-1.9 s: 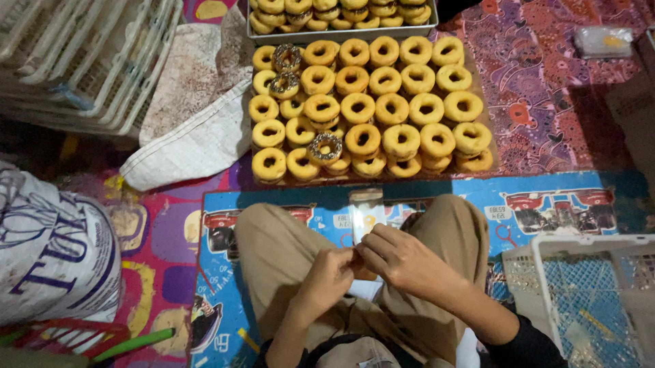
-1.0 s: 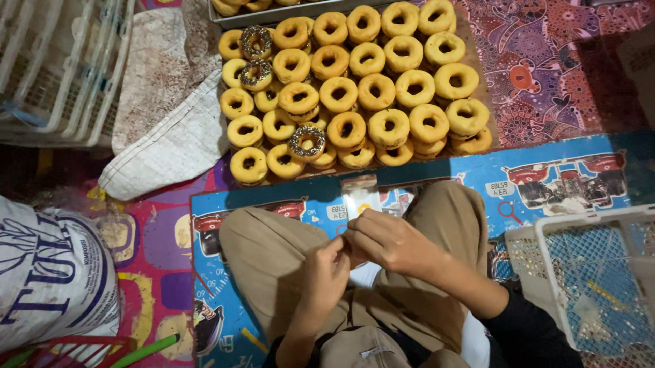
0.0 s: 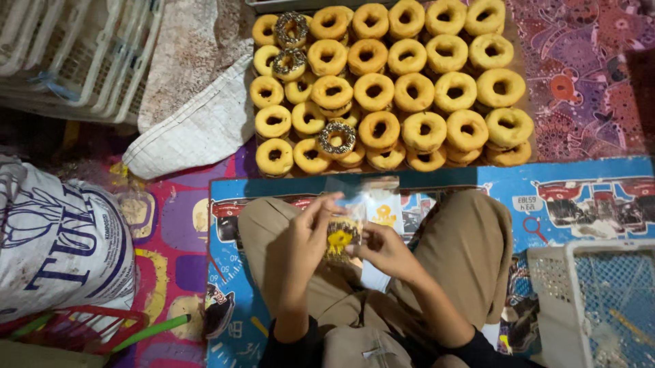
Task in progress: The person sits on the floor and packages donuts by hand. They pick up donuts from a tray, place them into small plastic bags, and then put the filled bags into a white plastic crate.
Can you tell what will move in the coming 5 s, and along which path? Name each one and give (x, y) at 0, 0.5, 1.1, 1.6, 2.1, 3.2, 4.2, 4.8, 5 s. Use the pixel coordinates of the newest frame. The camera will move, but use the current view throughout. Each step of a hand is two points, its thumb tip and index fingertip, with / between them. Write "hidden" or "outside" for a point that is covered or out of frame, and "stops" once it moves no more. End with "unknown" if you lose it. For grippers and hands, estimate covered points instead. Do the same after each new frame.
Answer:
chocolate sprinkle donut: (341, 239) (317, 227) (337, 201) (346, 196) stops
chocolate sprinkle donut: (379, 129) (379, 129) (379, 129) (379, 129) (379, 129) (367, 232) (361, 217) (397, 243) (415, 255)
small clear bag with yellow print: (342, 233) (317, 223) (335, 203) (345, 197) stops
small clear bag with yellow print: (384, 210) (384, 210) (381, 217) (381, 210) (361, 218) (353, 223) (367, 224) (403, 250) (420, 262)
left hand: (327, 208)/(337, 201) (293, 212)/(294, 215) (329, 198)/(320, 207) (380, 211)/(368, 196) (342, 217)/(349, 204) (327, 212)/(349, 196) (350, 218)/(361, 190) (412, 277)/(407, 267) (406, 278)/(403, 276)
right hand: (345, 249)/(344, 234) (337, 202)/(336, 206) (377, 202)/(379, 191) (392, 224)/(389, 223) (359, 262)/(360, 235) (368, 248)/(385, 219) (377, 256)/(387, 235) (438, 282)/(438, 266) (417, 285)/(415, 269)

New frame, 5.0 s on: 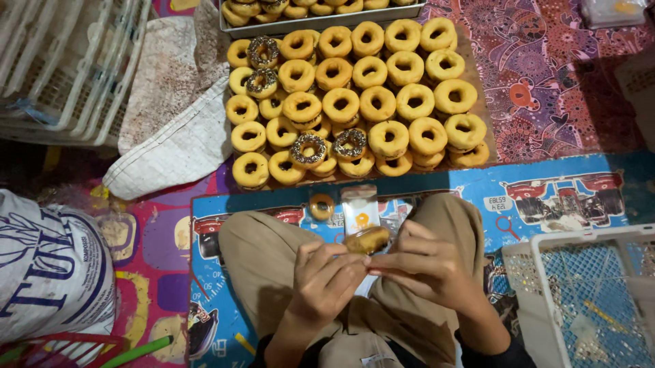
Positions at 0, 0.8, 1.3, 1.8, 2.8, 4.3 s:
chocolate sprinkle donut: (366, 240) (347, 251) (335, 258) (314, 270) (325, 220) (321, 217)
small clear bag with yellow print: (366, 242) (347, 253) (333, 261) (314, 261) (325, 220) (321, 217)
small clear bag with yellow print: (361, 213) (361, 213) (361, 213) (361, 213) (361, 237) (254, 246)
left hand: (368, 268)/(363, 265) (354, 293)/(351, 287) (312, 253)/(310, 247) (283, 230)/(282, 233) (320, 220)/(309, 214) (229, 241)/(243, 227)
right hand: (378, 274)/(374, 257) (378, 300)/(360, 282) (416, 213)/(420, 190) (319, 218)/(318, 222) (360, 223)/(364, 216) (318, 173)/(288, 144)

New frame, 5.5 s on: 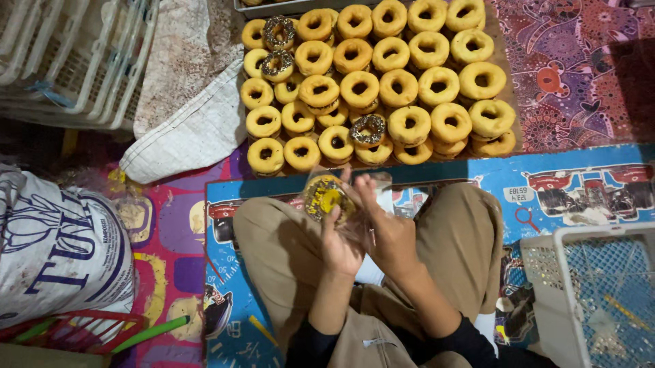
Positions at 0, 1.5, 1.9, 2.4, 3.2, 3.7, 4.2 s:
chocolate sprinkle donut: hidden hidden hidden hidden (334, 217) (451, 298) (583, 293)
chocolate sprinkle donut: (339, 198) (339, 198) (339, 198) (339, 198) (339, 204) (473, 270) (616, 272)
chocolate sprinkle donut: (327, 198) (344, 236) (328, 252) (297, 253) (339, 206) (459, 269) (592, 269)
small clear bag with yellow print: hidden hidden hidden hidden (334, 217) (451, 298) (583, 293)
small clear bag with yellow print: (339, 199) (339, 199) (339, 199) (339, 199) (339, 204) (473, 270) (616, 272)
small clear bag with yellow print: (332, 204) (340, 241) (328, 247) (298, 255) (339, 207) (456, 271) (583, 272)
left hand: (333, 208)/(344, 172) (330, 249)/(327, 249) (308, 217)/(305, 222) (285, 258)/(272, 254) (333, 196)/(333, 201) (440, 295)/(442, 244) (462, 261)/(455, 222)
right hand: (369, 219)/(363, 183) (467, 181)/(472, 177) (336, 216)/(341, 214) (317, 262)/(320, 272) (337, 207)/(346, 202) (440, 302)/(461, 255) (580, 279)/(596, 269)

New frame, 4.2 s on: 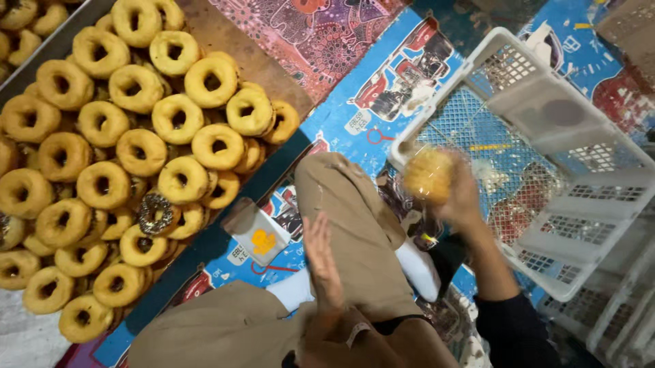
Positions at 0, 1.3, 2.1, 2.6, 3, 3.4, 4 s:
chocolate sprinkle donut: (182, 180) (182, 180) (182, 180) (182, 180) (190, 194) (200, 278) (172, 325)
small clear bag with yellow print: (259, 236) (259, 236) (265, 240) (258, 260) (206, 316) (201, 312) (167, 338)
white plastic crate: (527, 164) (481, 150) (467, 155) stops
left hand: (320, 272)/(303, 218) (230, 326)/(237, 289) (280, 264)/(272, 255) (257, 304)/(238, 279) (171, 327)/(182, 313) (168, 327)/(180, 298) (151, 349)/(136, 309)
right hand: (422, 182)/(429, 158) (400, 140)/(410, 126) (266, 231)/(265, 227) (261, 289)/(235, 268) (191, 235)/(185, 192) (214, 302)/(182, 255) (204, 348)/(175, 330)

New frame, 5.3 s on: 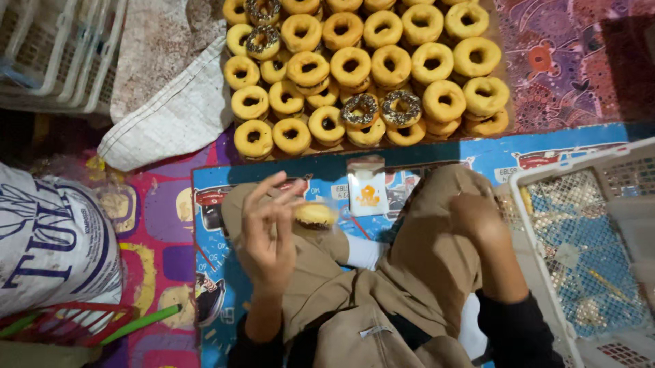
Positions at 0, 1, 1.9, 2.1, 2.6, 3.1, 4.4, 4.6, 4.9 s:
chocolate sprinkle donut: (315, 216) (325, 173) stops
chocolate sprinkle donut: (444, 101) (444, 101) (444, 101) (444, 101) (447, 93) (352, 191) (390, 215) (377, 225) (313, 230)
small clear bag with yellow print: (313, 217) (323, 173) stops
small clear bag with yellow print: (367, 190) (360, 192) (391, 178) (335, 178) (325, 181) (343, 185) (388, 217) (378, 226) (312, 223)
left hand: (293, 205)/(286, 204) (316, 178)/(309, 181) (353, 189)/(357, 164) (317, 165)/(328, 158) (299, 169)/(312, 161) (321, 177)/(327, 159) (381, 231)/(372, 233) (366, 241)/(364, 236) (292, 195)/(291, 201)
right hand: (423, 198)/(420, 184) (362, 185)/(366, 172) (375, 204)/(380, 170) (373, 192)/(381, 179) (427, 112)/(456, 95) (356, 210)/(366, 172) (388, 244)/(385, 228) (396, 243)/(388, 233) (405, 208)/(396, 186)

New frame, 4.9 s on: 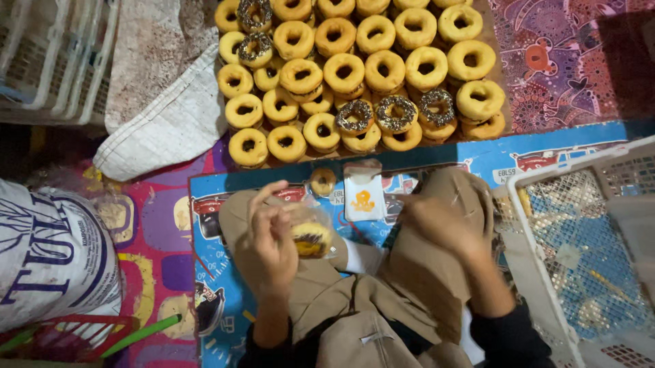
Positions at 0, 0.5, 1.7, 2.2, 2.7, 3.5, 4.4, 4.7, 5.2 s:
chocolate sprinkle donut: (310, 240) (285, 218) (322, 172) stops
chocolate sprinkle donut: (480, 99) (480, 99) (480, 99) (480, 99) (480, 99) (472, 105) (346, 184) (348, 195) hidden
small clear bag with yellow print: (309, 233) (285, 221) (322, 173) stops
small clear bag with yellow print: (363, 194) (363, 194) (397, 194) (386, 200) (407, 182) (327, 185) (349, 190) (349, 194) (408, 238)
left hand: (289, 204)/(288, 210) (271, 218)/(257, 214) (406, 212)/(403, 194) (365, 168)/(363, 169) (423, 218)/(428, 202) (310, 180)/(319, 170) (350, 191)/(356, 157) (348, 204)/(355, 171) (395, 240)/(390, 232)
right hand: (405, 213)/(396, 191) (303, 220)/(308, 232) (384, 216)/(381, 212) (406, 222)/(398, 210) (398, 214)/(399, 190) (460, 131)/(487, 94) (366, 213)/(372, 184) (381, 226)/(386, 206) (427, 232)/(420, 218)

